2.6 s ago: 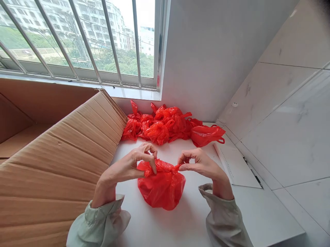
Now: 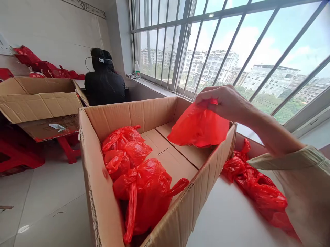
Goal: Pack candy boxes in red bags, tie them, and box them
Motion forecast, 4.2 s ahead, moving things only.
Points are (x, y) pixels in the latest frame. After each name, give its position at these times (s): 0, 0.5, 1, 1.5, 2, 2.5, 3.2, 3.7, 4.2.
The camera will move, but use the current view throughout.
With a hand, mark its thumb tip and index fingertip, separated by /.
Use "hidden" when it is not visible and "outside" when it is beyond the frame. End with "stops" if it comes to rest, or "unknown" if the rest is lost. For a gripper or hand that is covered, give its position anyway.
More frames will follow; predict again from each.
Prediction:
red plastic bag: (199, 126) (181, 161) (193, 150) (193, 150) hidden hidden hidden hidden hidden
red plastic bag: hidden hidden hidden (256, 188) (278, 242) (260, 234) (267, 233) (258, 227) (274, 222)
right hand: (203, 104)/(196, 110) (196, 144)/(187, 152) (232, 125)/(225, 129) (271, 210)/(269, 199) outside/(297, 244) (277, 236)/(274, 230) outside (281, 235)/(270, 217) outside

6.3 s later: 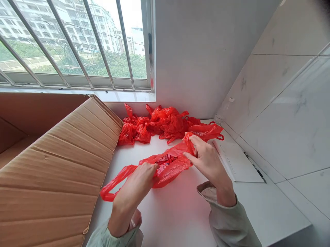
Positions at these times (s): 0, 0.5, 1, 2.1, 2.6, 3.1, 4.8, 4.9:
red plastic bag: (164, 169) (164, 171) (165, 176) (164, 172) (164, 170) (164, 169) (159, 167) (159, 168)
right hand: (187, 152)/(185, 148) (196, 161)/(201, 160) (185, 163)/(182, 166) (189, 174)/(176, 158) (187, 177)/(174, 152) (185, 174)/(183, 173) (168, 173)/(165, 164) (170, 173)/(167, 162)

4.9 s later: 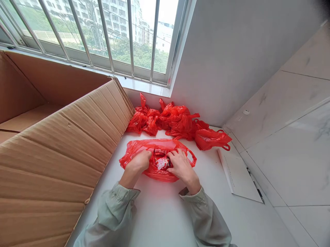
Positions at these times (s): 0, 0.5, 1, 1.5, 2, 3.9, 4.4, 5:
red candy packet with cartoon figure: (162, 163) (166, 161) (172, 153) (166, 147) (166, 147) (170, 153) stops
left hand: (146, 163)/(149, 164) (158, 162)/(150, 163) (170, 151)/(165, 155) (170, 152)/(169, 146) (169, 153)/(167, 147) (166, 164)/(169, 155) (162, 166)/(169, 159) (164, 167)/(169, 158)
right hand: (167, 168)/(167, 158) (168, 168)/(170, 156) (174, 160)/(174, 147) (174, 158)/(177, 139) (176, 159)/(175, 143) (180, 147)/(182, 150) (182, 147)/(184, 150) (184, 146)/(186, 150)

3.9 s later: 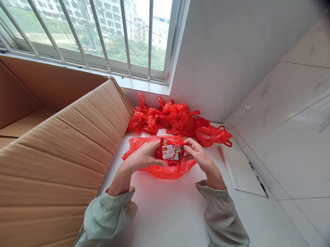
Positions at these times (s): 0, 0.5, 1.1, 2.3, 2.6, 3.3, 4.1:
red candy packet with cartoon figure: (172, 152) (172, 152) (173, 152) (174, 154) (174, 149) (176, 142) (171, 150)
left hand: (168, 162)/(171, 154) (164, 165)/(171, 158) (166, 166)/(171, 156) (169, 142)/(166, 146) (168, 140)/(166, 143) (169, 152)/(170, 142) (170, 152)/(168, 148)
right hand: (182, 145)/(184, 148) (183, 145)/(185, 148) (186, 144)/(188, 148) (188, 145)/(189, 148) (186, 145)/(187, 146) (189, 144)/(193, 149) (181, 145)/(180, 145)

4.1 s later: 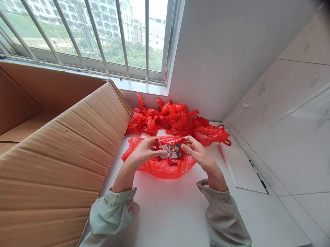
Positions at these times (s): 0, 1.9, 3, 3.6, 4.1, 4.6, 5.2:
red candy packet with cartoon figure: (171, 150) (168, 155) (163, 164) stops
left hand: (170, 152)/(168, 148) (164, 158)/(163, 140) unknown
right hand: (180, 145)/(180, 145) (170, 153)/(171, 152) (182, 159)/(184, 162) (167, 153)/(164, 148) (168, 156)/(166, 153) (171, 149)/(174, 153) (173, 146)/(176, 151)

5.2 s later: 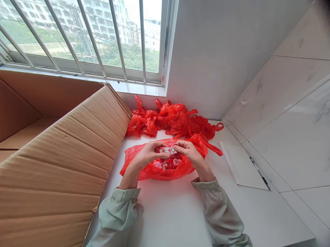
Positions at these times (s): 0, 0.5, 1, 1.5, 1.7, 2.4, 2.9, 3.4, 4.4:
left hand: (172, 156)/(170, 152) (172, 162)/(172, 158) (174, 154)/(171, 155) (173, 151)/(169, 152) (173, 148)/(169, 151) (174, 155)/(170, 156) (173, 154)/(168, 154) (172, 159)/(170, 153) (170, 160)/(168, 148)
right hand: (173, 147)/(176, 152) (174, 147)/(179, 152) (174, 149)/(179, 153) (172, 149)/(175, 154) (173, 147)/(175, 153) (173, 147)/(177, 153) (174, 152)/(177, 155) (176, 150)/(178, 154) (171, 154)/(170, 148)

